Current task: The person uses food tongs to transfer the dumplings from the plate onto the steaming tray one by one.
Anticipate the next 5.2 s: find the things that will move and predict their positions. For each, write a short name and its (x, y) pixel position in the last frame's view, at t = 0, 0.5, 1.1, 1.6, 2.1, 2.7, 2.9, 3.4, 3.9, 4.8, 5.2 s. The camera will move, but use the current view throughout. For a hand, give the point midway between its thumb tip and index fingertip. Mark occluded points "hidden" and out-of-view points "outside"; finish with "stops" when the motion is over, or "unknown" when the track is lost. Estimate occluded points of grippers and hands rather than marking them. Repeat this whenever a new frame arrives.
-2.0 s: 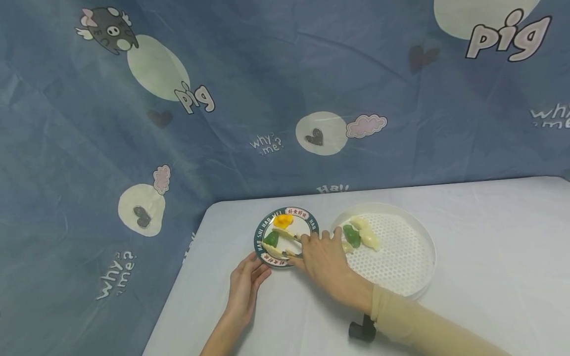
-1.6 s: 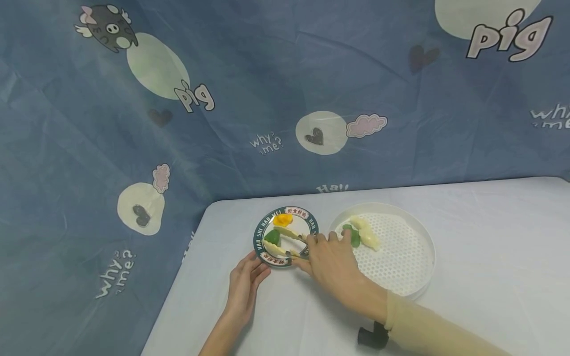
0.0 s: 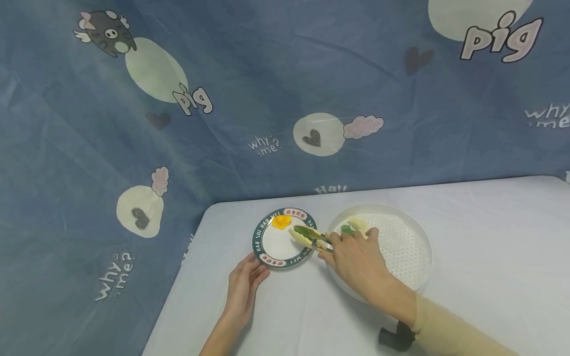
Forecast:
food tongs with pale yellow tips: (317, 241) (341, 235) (386, 225) (396, 231) (398, 233) (378, 227) (364, 228) (326, 231) (304, 226) (298, 230) (299, 229)
green dumpling: (302, 231) (324, 220) (369, 211) (379, 219) (380, 225) stops
right hand: (319, 247) (345, 244) (390, 239) (400, 244) (401, 249) (383, 242) (369, 239) (330, 240) (309, 236) (298, 233) (299, 233)

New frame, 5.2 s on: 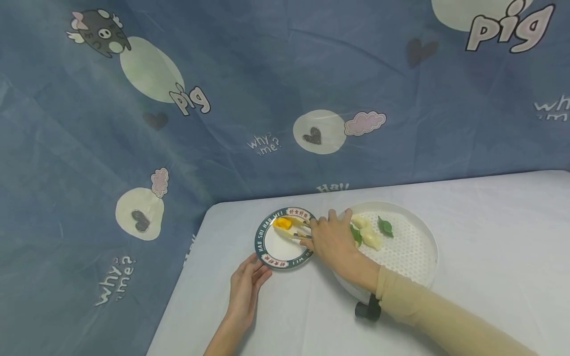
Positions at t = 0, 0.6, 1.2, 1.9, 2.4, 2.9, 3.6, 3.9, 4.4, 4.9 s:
food tongs with pale yellow tips: (300, 229) (312, 229) (342, 237) (377, 264) (382, 276) (382, 277) (369, 264) (344, 261) (306, 248) (295, 247)
orange-yellow dumpling: (283, 223) (291, 221) (319, 225) (347, 250) (352, 262) stops
right hand: (301, 233) (316, 236) (351, 246) (384, 277) (388, 289) (389, 290) (372, 274) (348, 271) (309, 252) (297, 249)

